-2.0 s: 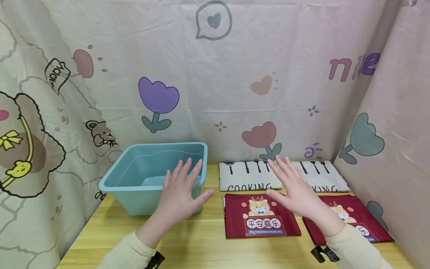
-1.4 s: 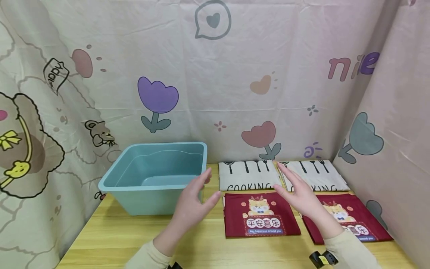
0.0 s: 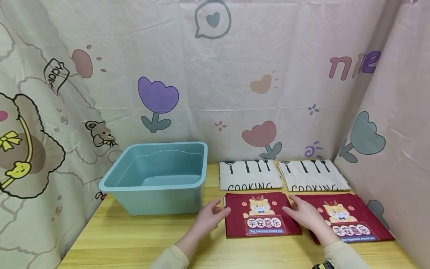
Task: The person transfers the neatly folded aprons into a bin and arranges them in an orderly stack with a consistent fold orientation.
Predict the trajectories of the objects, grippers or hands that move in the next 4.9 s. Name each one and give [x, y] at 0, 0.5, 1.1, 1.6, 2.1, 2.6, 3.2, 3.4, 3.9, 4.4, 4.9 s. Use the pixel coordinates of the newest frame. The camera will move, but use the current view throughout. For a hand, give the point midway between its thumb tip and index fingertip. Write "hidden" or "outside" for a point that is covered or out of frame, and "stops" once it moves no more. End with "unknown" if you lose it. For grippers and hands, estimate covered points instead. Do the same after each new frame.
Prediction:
folded red cartoon apron: [261, 214] [261, 214] [261, 214] [260, 214] [259, 215] [256, 214] [260, 202] [263, 196] [262, 184] [240, 174] [215, 172]
left hand: [221, 206] [219, 209] [220, 211] [218, 212] [216, 215] [218, 214] [220, 200] [222, 193] [218, 179] [193, 170] [168, 168]
right hand: [284, 203] [285, 205] [285, 206] [286, 207] [286, 207] [282, 204] [289, 192] [292, 186] [293, 173] [275, 162] [251, 161]

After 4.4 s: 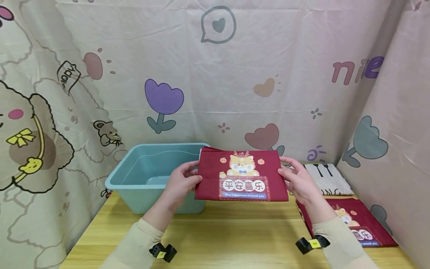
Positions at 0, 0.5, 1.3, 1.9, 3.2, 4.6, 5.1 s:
folded red cartoon apron: [242, 174] [217, 172] [193, 162] [178, 158] [182, 180] stops
left hand: [197, 170] [172, 167] [148, 159] [135, 157] [127, 157] [159, 176] [172, 182]
right hand: [276, 164] [253, 162] [226, 153] [210, 150] [204, 152] [246, 179] [266, 187]

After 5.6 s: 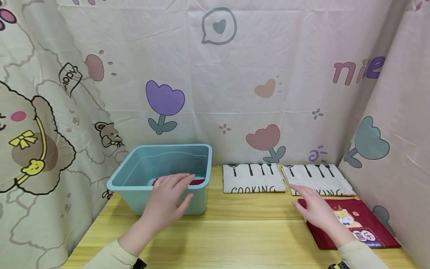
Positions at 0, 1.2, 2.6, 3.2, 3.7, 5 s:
folded red cartoon apron: [348, 223] [347, 222] [297, 220] [278, 220] stops
left hand: [187, 188] [223, 214] [230, 213] [226, 213] [225, 212] [232, 211]
right hand: [289, 195] [310, 217] [262, 215] [245, 216] [245, 214] [301, 205]

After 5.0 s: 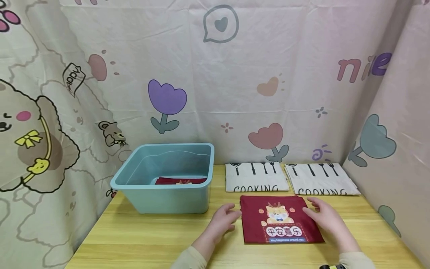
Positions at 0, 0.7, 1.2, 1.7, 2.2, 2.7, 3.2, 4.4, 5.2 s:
folded red cartoon apron: [280, 219] [280, 219] [280, 219] [280, 221] [278, 218] [276, 205] [277, 196] [249, 174] [219, 163]
left hand: [234, 210] [238, 210] [238, 210] [241, 211] [238, 208] [234, 196] [234, 185] [203, 164] [173, 151]

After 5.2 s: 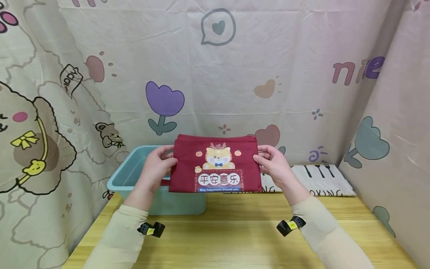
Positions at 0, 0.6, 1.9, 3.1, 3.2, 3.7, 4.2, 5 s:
folded red cartoon apron: [216, 164] [192, 160] [167, 159] [177, 181] stops
left hand: [170, 153] [148, 149] [126, 148] [122, 155] [123, 156] [130, 158] [139, 160] [150, 167]
right hand: [252, 154] [228, 151] [198, 150] [201, 151] [202, 152] [209, 155] [217, 162] [233, 173]

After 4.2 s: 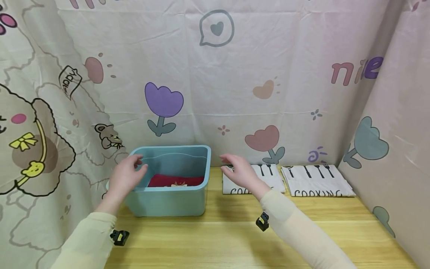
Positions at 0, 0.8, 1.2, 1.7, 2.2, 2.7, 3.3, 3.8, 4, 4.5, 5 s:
folded white COOKING apron: [255, 178] [255, 178] [255, 178] [253, 180] [253, 180] [254, 183] [254, 192] [257, 199] [257, 202] [259, 204] [259, 205]
left hand: [138, 161] [149, 168] [155, 173] [169, 184] [186, 191] [201, 189] [217, 191] [222, 195] [222, 197] [221, 203] [218, 200]
right hand: [216, 163] [232, 174] [239, 182] [245, 191] [246, 192] [247, 196] [249, 206] [251, 215] [253, 218] [254, 221] [264, 203]

